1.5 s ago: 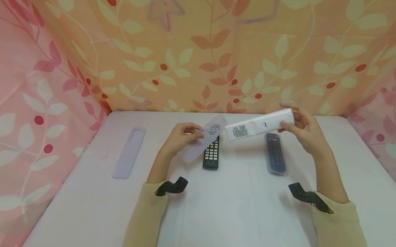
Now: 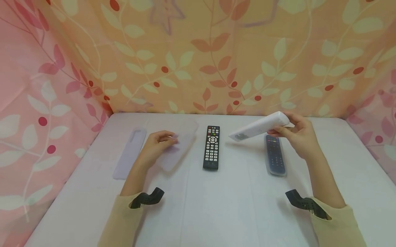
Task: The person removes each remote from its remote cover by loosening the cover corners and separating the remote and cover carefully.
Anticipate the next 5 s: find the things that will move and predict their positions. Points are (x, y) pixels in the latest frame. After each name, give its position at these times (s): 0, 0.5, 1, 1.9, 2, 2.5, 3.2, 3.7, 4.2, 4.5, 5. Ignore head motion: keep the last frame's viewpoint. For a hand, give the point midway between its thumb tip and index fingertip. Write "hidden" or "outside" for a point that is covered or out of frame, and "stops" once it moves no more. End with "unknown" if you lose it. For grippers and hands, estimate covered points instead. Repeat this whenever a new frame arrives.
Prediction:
white remote control: (259, 128) (256, 129) (254, 131) (250, 133) (250, 135) (248, 139) (244, 143) (242, 144) (241, 146) stops
translucent silicone remote cover: (178, 145) (171, 149) (165, 153) (158, 156) (157, 157) (155, 156) stops
left hand: (175, 139) (169, 141) (163, 142) (154, 147) (153, 148) (152, 148) (151, 147) (150, 148) (149, 148) stops
right hand: (273, 121) (267, 127) (265, 130) (261, 131) (263, 130) (258, 137) (249, 145) (247, 150) (245, 153) stops

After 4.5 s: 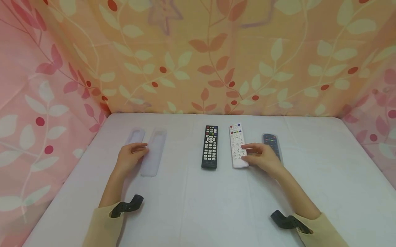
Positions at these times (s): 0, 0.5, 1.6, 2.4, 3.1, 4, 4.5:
left hand: (145, 149) (144, 148) (149, 139) (174, 134) (197, 133) (224, 132) (242, 134)
right hand: (241, 153) (241, 155) (249, 148) (258, 142) (266, 139) (277, 136) (280, 136)

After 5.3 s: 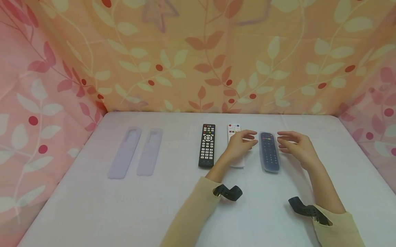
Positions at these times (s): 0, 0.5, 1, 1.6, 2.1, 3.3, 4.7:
rounded black remote control: (269, 152) (269, 152) (269, 152) (271, 153) (270, 150) (270, 144) (275, 137)
clear silicone remote cover: (269, 154) (269, 154) (269, 154) (271, 155) (270, 152) (270, 146) (275, 137)
left hand: (257, 137) (263, 140) (265, 142) (264, 148) (263, 145) (264, 142) (268, 133)
right hand: (279, 136) (278, 138) (278, 141) (276, 146) (277, 143) (279, 138) (285, 133)

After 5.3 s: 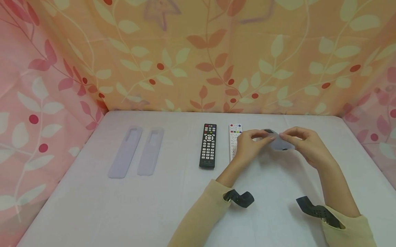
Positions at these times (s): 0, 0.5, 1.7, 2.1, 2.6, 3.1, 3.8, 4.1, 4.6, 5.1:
rounded black remote control: (279, 140) (274, 141) (272, 143) (271, 142) (271, 141) (272, 142) stops
clear silicone remote cover: (280, 141) (275, 142) (272, 144) (271, 144) (271, 144) (271, 144) stops
left hand: (272, 136) (267, 132) (267, 132) (268, 133) (270, 131) (272, 126) stops
right hand: (280, 137) (277, 135) (278, 134) (280, 135) (283, 133) (283, 128) stops

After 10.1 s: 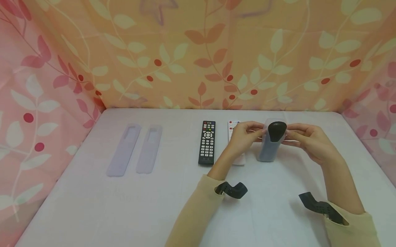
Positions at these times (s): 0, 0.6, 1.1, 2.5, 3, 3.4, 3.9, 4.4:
rounded black remote control: (273, 141) (273, 140) (273, 140) (272, 136) (272, 135) (272, 134) stops
left hand: (266, 130) (265, 130) (265, 136) (266, 141) (265, 143) (265, 142) (267, 140) (266, 137)
right hand: (285, 132) (283, 134) (282, 141) (275, 142) (275, 143) (275, 143) (277, 142) (278, 139)

